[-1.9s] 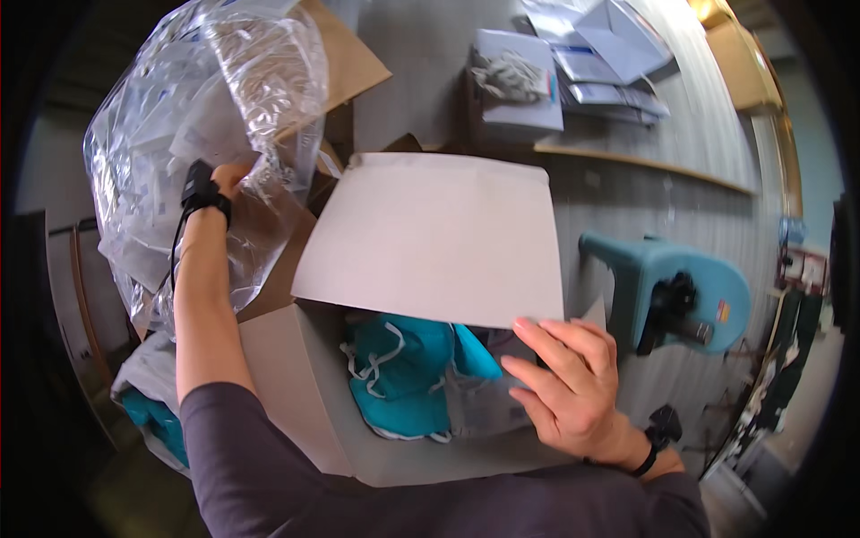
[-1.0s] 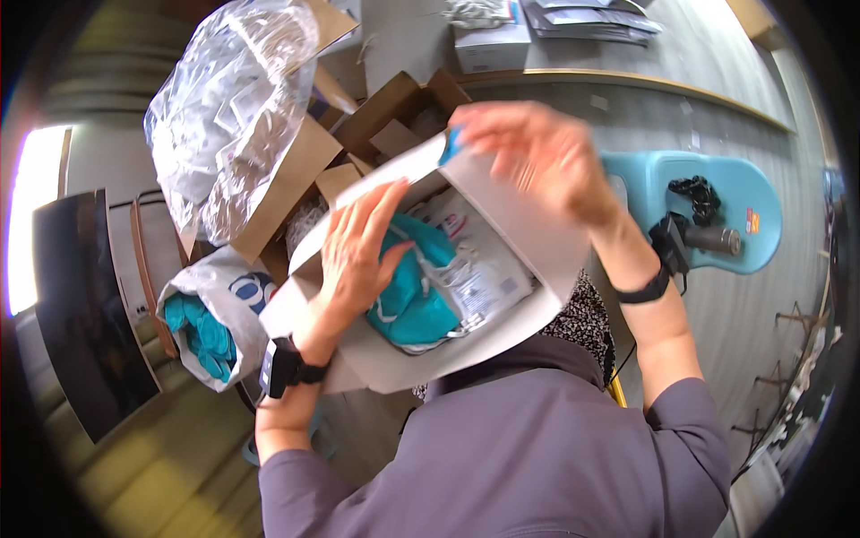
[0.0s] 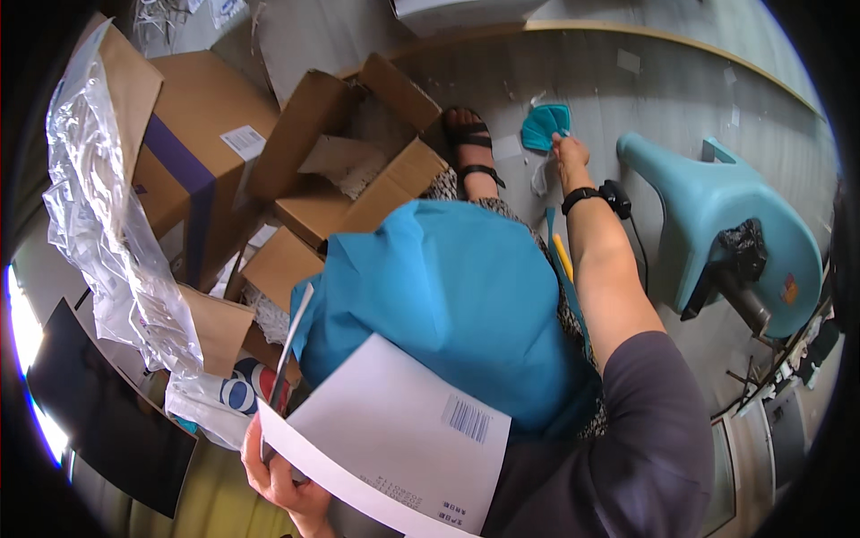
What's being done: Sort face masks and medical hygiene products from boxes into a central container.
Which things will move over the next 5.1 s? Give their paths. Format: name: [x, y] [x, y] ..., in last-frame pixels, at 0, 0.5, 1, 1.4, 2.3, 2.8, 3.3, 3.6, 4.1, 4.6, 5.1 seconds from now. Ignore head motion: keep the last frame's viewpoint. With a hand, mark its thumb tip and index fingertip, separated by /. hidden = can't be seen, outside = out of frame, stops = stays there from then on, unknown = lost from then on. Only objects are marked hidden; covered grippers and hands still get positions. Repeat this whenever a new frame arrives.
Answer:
white cardboard box: [383, 444] [446, 453] [464, 508] [419, 521] stops
teal face mask: [544, 126] [605, 168] hidden outside outside hidden outside outside outside outside outside
teal face mask: hidden hidden hidden hidden hidden hidden hidden hidden outside outside [397, 462]
left hand: [318, 448]/[291, 447] [369, 471]/[361, 472] [435, 475]/[439, 486] outside outside outside outside outside outside outside [388, 440]/[374, 434]
right hand: [547, 137]/[554, 138] [615, 152]/[616, 153] unknown

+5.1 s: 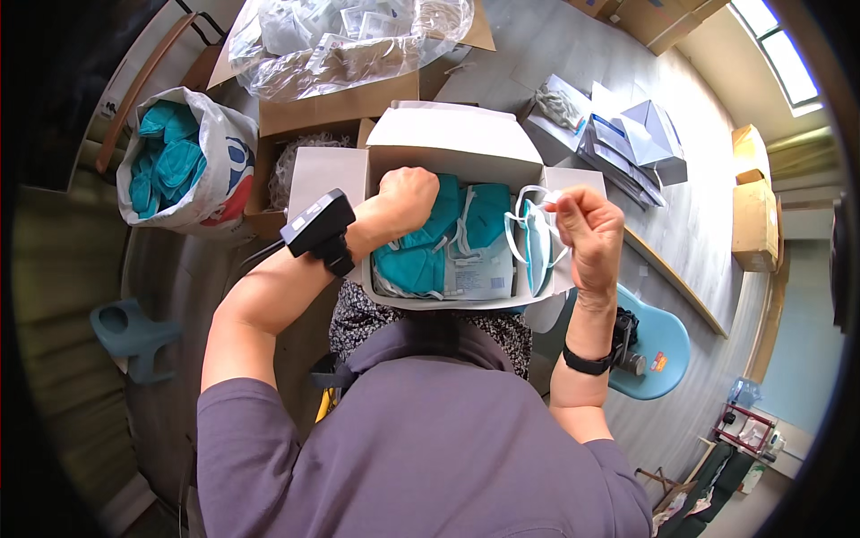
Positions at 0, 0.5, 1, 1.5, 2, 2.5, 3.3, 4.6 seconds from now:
teal face mask: [536, 246] [508, 248] [511, 237] [501, 243] [495, 264] [509, 236] [514, 255] [543, 255]
teal face mask: [433, 208] [484, 161] [502, 152] [475, 161] [443, 195] [566, 176] [482, 194] [496, 239]
left hand: [427, 203]/[414, 199] [464, 170]/[462, 186] [427, 186]/[418, 196] [468, 178]/[464, 194] [392, 180]/[396, 201] [301, 201]/[320, 221] [424, 204]/[427, 226] [391, 288]/[377, 297]
right hand: [558, 198]/[551, 206] [497, 191]/[521, 158] [527, 175]/[531, 168] [520, 202]/[529, 185] [535, 181]/[511, 195] [603, 172]/[594, 173] [566, 179]/[572, 158] [599, 250]/[621, 284]

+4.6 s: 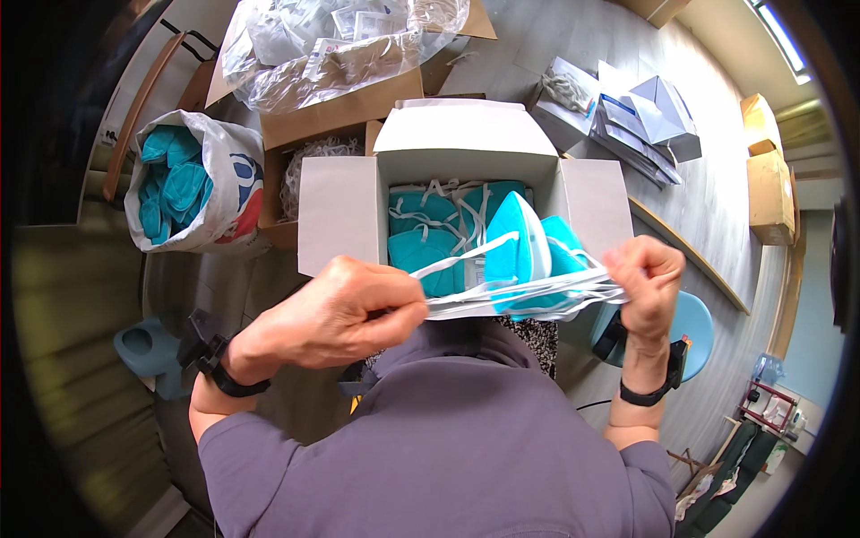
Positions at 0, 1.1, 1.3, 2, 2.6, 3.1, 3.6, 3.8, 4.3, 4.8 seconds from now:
teal face mask: [564, 256] [579, 251] [576, 257] [561, 258] [580, 250] hidden hidden hidden [529, 258] [567, 293]
teal face mask: [516, 252] [520, 275] [520, 279] hidden hidden hidden hidden hidden hidden hidden
teal face mask: [490, 204] [511, 206] [516, 162] [577, 166] [571, 160] [531, 196] [497, 227] [485, 238] [472, 198] [557, 215]
left hand: [412, 309]/[398, 318] [476, 192]/[474, 180] [469, 151]/[469, 145] [531, 183]/[523, 199] [286, 163]/[317, 197] [464, 173]/[466, 214] [484, 196]/[477, 227] [481, 194]/[470, 230] [514, 248]/[495, 283] [446, 280]/[429, 303]
right hand: [621, 249]/[645, 282] [536, 289]/[550, 279] [554, 238]/[586, 200] [607, 176]/[631, 224] [608, 151]/[617, 198] [459, 240]/[458, 150] [476, 232]/[486, 229] [501, 205]/[502, 212] [586, 192]/[578, 235] [672, 194]/[668, 232]

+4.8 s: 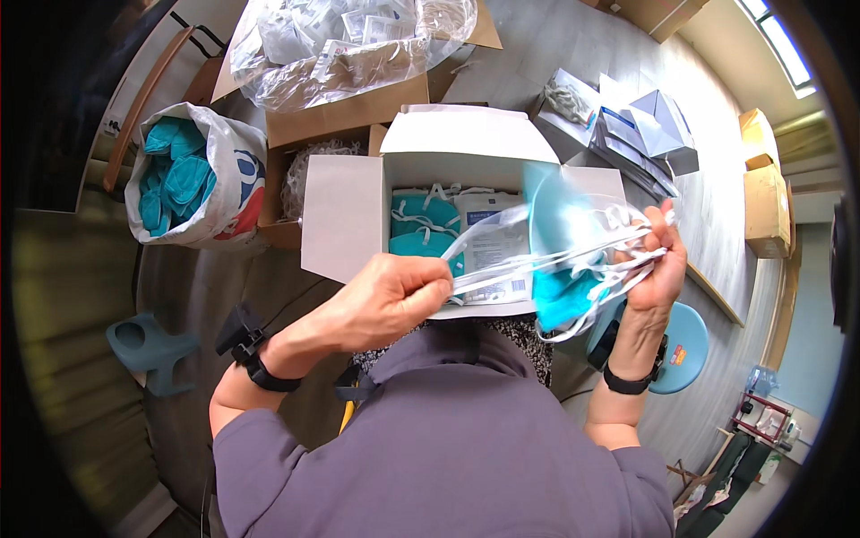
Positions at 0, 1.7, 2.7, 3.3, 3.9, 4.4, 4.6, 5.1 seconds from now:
teal face mask: [564, 296] [530, 282] [500, 245] [497, 223] [493, 203] [582, 225] [555, 242] [567, 246]
teal face mask: hidden [528, 201] [538, 208] [472, 265] [487, 210] [553, 227] [538, 231] hidden
left hand: [448, 278]/[431, 301] [482, 201]/[470, 168] [310, 186]/[329, 215] [480, 194]/[475, 235] [523, 248]/[498, 277] [479, 274]/[467, 284] [504, 234]/[519, 222] [487, 218]/[485, 199]
right hand: [668, 200]/[664, 236] [550, 205]/[538, 202] [562, 191]/[558, 206] [483, 235]/[463, 210] [561, 194]/[564, 205] [654, 195]/[650, 207] [636, 199]/[624, 211] [653, 231]/[628, 222]

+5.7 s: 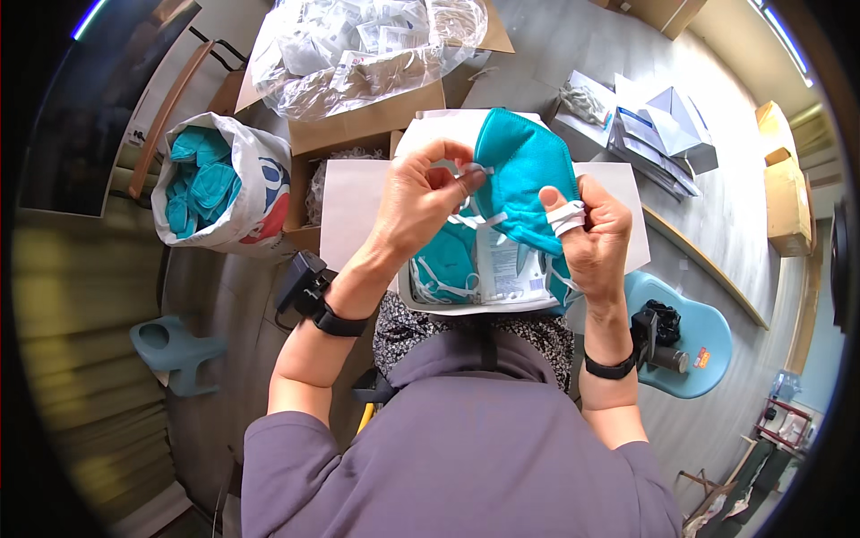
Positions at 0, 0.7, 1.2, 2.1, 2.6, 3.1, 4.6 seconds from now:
teal face mask: [560, 280] [547, 259] [563, 246] [562, 232] [561, 224] [569, 224] [561, 266]
teal face mask: [525, 178] [545, 165] [560, 166] [461, 259] [545, 219] hidden hidden
teal face mask: [443, 265] [443, 265] [443, 265] [443, 265] [443, 265] [477, 219] [547, 192]
left hand: [484, 176]/[478, 168] [523, 235]/[512, 222] [310, 153]/[341, 181] [531, 168]/[516, 226] [479, 194]/[469, 182] [446, 211]/[442, 196] [533, 241]/[514, 204]
right hand: [546, 195]/[565, 217] [577, 167]/[600, 207] [600, 177]/[602, 201] [522, 194]/[510, 183] [635, 201]/[621, 184] [629, 219]/[611, 212] [580, 190]/[575, 201]

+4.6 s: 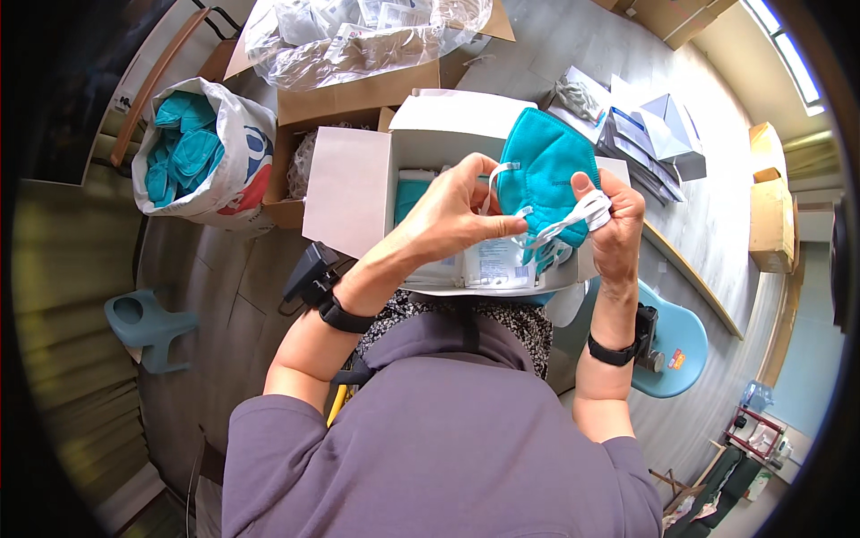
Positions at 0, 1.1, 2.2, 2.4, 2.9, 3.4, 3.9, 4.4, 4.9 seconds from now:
teal face mask: [551, 253] [557, 218] [553, 198] [557, 209] [558, 206] [555, 171] [571, 198] [573, 209] [524, 272]
teal face mask: [547, 175] [490, 145] [512, 187] [515, 216] [495, 213] [515, 170] [545, 194] [560, 215] hidden
teal face mask: [414, 199] [414, 199] [414, 199] [414, 199] [414, 199] [414, 199] [437, 222] [432, 228] [541, 197]
left hand: [523, 225]/[506, 187] [441, 133]/[445, 173] [499, 249]/[478, 268] [474, 264]/[452, 277] [401, 286]/[389, 291] [495, 252]/[499, 238] [431, 203]/[426, 196] [419, 202]/[417, 194] [498, 199]/[492, 198]
right hand: [576, 178]/[569, 189] [621, 191]/[612, 174] [575, 198]/[595, 237] [580, 196]/[600, 236] [605, 190]/[619, 227] [591, 166]/[615, 207] [608, 201]/[626, 234] [615, 216]/[619, 244] [553, 208]/[560, 228]

